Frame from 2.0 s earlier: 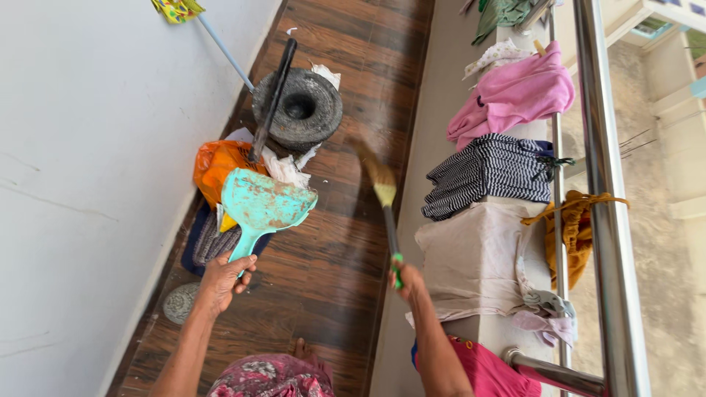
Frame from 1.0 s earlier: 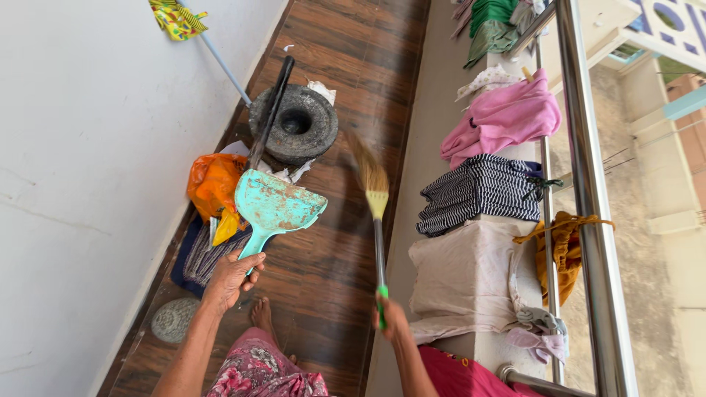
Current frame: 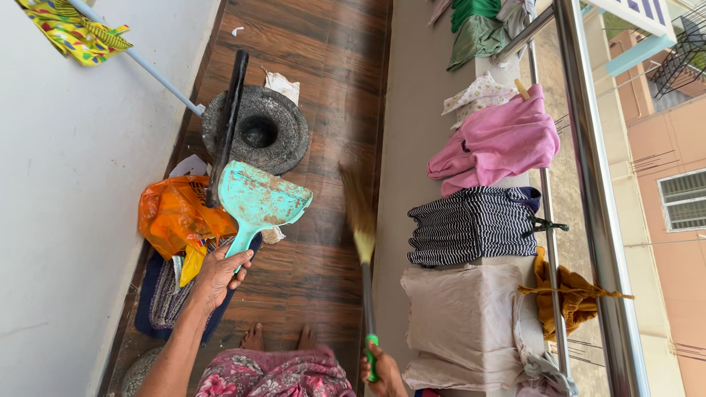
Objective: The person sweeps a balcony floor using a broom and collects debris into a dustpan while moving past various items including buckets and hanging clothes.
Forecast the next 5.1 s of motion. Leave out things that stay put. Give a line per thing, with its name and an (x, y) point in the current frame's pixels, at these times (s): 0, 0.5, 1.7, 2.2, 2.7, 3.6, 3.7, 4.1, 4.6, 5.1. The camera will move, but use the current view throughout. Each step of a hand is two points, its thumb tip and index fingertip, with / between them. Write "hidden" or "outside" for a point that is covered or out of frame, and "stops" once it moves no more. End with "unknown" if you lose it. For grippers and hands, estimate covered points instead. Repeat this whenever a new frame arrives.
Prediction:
turquoise plastic dustpan: (259, 204) (258, 192) (255, 175) (264, 160) (265, 166) (276, 160) (280, 159) (286, 165) (293, 140) (276, 141)
grass broom with green grip: (365, 262) (398, 161) (328, 222) (367, 145) (348, 153) (386, 123) (390, 130) (364, 207) (389, 143) (387, 128)
left hand: (249, 253)/(247, 255) (247, 241)/(244, 246) (248, 227)/(247, 231) (255, 210)/(254, 215) (257, 217)/(257, 221) (269, 212)/(269, 216) (272, 210)/(271, 213) (276, 210)/(276, 212) (283, 185)/(280, 190) (265, 187)/(264, 191)
right hand: (370, 338)/(367, 347) (403, 220)/(400, 226) (355, 288)/(355, 297) (405, 223)/(402, 225) (372, 198)/(368, 200) (386, 181)/(386, 184) (386, 200)/(384, 204) (359, 259)/(359, 263) (390, 221)/(386, 224) (388, 171)/(386, 173)

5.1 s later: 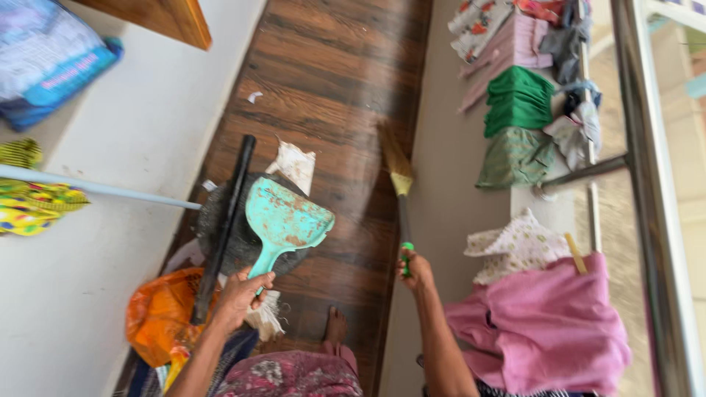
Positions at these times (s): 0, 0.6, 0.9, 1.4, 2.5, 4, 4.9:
turquoise plastic dustpan: (285, 222) (252, 226) (254, 231) (251, 226) (242, 202) (288, 191) (303, 181)
grass broom with green grip: (403, 196) (320, 199) (315, 168) (283, 175) (284, 149) (389, 225) (377, 244)
left hand: (271, 274)/(270, 278) (242, 280)/(241, 285) (244, 283)/(245, 286) (251, 275)/(252, 278) (245, 250)/(244, 253) (284, 236)/(283, 239) (298, 231)/(299, 231)
right hand: (404, 242)/(401, 245) (350, 268)/(347, 275) (338, 257)/(339, 259) (326, 246)/(327, 242) (317, 222)/(318, 224) (396, 321)/(394, 317) (376, 294)/(381, 296)

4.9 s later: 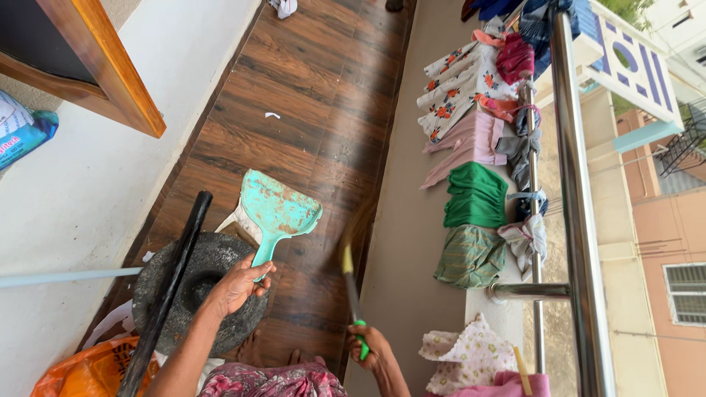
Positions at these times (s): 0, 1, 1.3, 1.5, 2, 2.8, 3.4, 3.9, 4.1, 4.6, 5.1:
turquoise plastic dustpan: (277, 212) (252, 198) (248, 199) (245, 199) (244, 203) (225, 211) (205, 219) (198, 224) (187, 227) (179, 215) (172, 210)
grass broom with green grip: (349, 272) (346, 246) (364, 192) (339, 215) (348, 176) (293, 194) (234, 246) (286, 176) (262, 211) (272, 169) (216, 164)
left hand: (270, 264)/(271, 263) (246, 270)/(252, 259) (241, 269)/(245, 254) (242, 265)/(246, 250) (238, 270)/(242, 257) (216, 275)/(219, 268) (196, 291)/(201, 283) (193, 296)/(198, 287) (183, 302)/(188, 296) (184, 283)/(187, 277) (179, 279)/(184, 272)
right hand: (348, 324)/(353, 326) (385, 310)/(385, 309) (377, 268)/(382, 258) (375, 304)/(383, 285) (349, 238)/(354, 235) (313, 261)/(317, 252) (307, 286)/(303, 274) (323, 255)/(327, 234) (336, 276)/(330, 252) (318, 227)/(318, 216) (267, 202)/(263, 205)

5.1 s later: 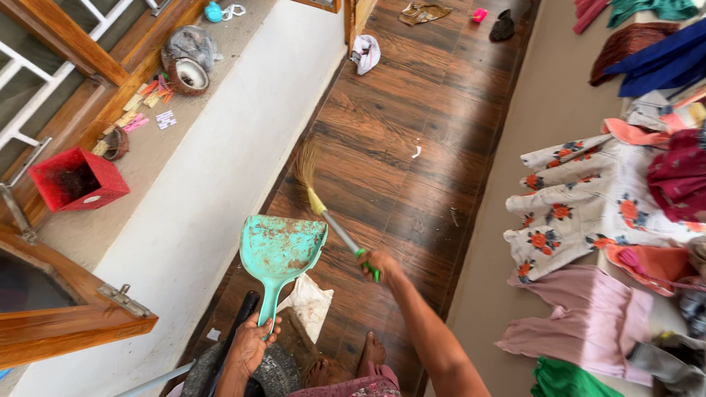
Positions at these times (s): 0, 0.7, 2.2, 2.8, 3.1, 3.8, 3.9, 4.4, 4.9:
turquoise plastic dustpan: (280, 253) (298, 243) (347, 229) (346, 226) (351, 224) (345, 224) (350, 223) (352, 225) (345, 229)
grass broom with green grip: (323, 213) (361, 244) (438, 286) (439, 264) (470, 216) (457, 235) (475, 224) (418, 320) (472, 234)
left hand: (274, 318)/(279, 312) (283, 307)/(289, 301) (322, 287)/(328, 278) (323, 284)/(329, 277) (327, 284)/(332, 278) (320, 284)/(325, 280) (325, 284)/(329, 279) (327, 284)/(332, 279) (321, 291)/(325, 285)
right hand: (361, 257)/(357, 258) (398, 300)/(403, 310) (422, 324)/(417, 324) (440, 331)/(438, 334) (468, 274)/(467, 276) (464, 289)/(464, 293) (474, 292)/(472, 297) outside (475, 321)/(482, 316)

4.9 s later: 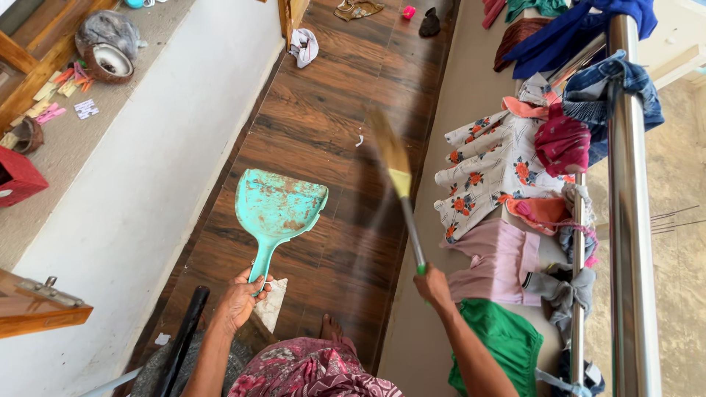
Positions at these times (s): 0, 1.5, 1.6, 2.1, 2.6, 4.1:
turquoise plastic dustpan: (278, 212) (264, 211) (263, 207) (257, 202) (278, 178) (277, 176)
grass broom with green grip: (404, 196) (352, 210) (366, 201) (283, 232) (368, 188) (396, 159)
left hand: (264, 276)/(268, 271) (251, 271)/(255, 266) (249, 269)/(253, 264) (242, 260)/(247, 258) (258, 234)/(262, 231) (253, 231)/(258, 227)
right hand: (418, 274)/(424, 269) (365, 262)/(370, 260) (370, 262)/(374, 259) (325, 286)/(328, 283) (368, 265)/(370, 263) (398, 219)/(396, 219)

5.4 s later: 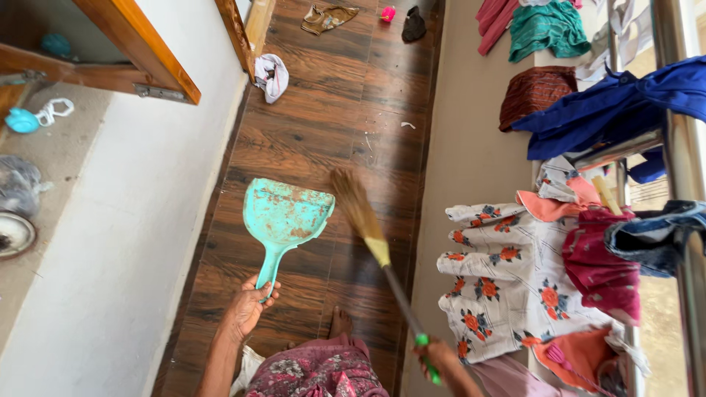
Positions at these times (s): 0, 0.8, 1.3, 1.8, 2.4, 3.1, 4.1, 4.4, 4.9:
turquoise plastic dustpan: (285, 219) (280, 230) (282, 236) (281, 246) (265, 257) (266, 245) (281, 225) (296, 224) (292, 227)
grass broom with green grip: (385, 265) (345, 237) (368, 201) (328, 241) (305, 263) (300, 205) (391, 195) (408, 189) (394, 168)
left hand: (273, 282)/(276, 276) (271, 293)/(276, 289) (269, 302)/(274, 296) (265, 313)/(270, 307) (248, 321)/(253, 316) (257, 309)/(262, 304) (264, 288)/(269, 285) (276, 285)/(282, 281) (279, 287)/(283, 283)
right hand: (413, 347)/(415, 344) (373, 291)/(375, 290) (378, 296)/(384, 282) (349, 302)/(354, 301) (331, 292)/(329, 286) (338, 244)/(338, 245) (396, 224)/(396, 227) (414, 270)/(411, 271) (408, 214)/(405, 213)

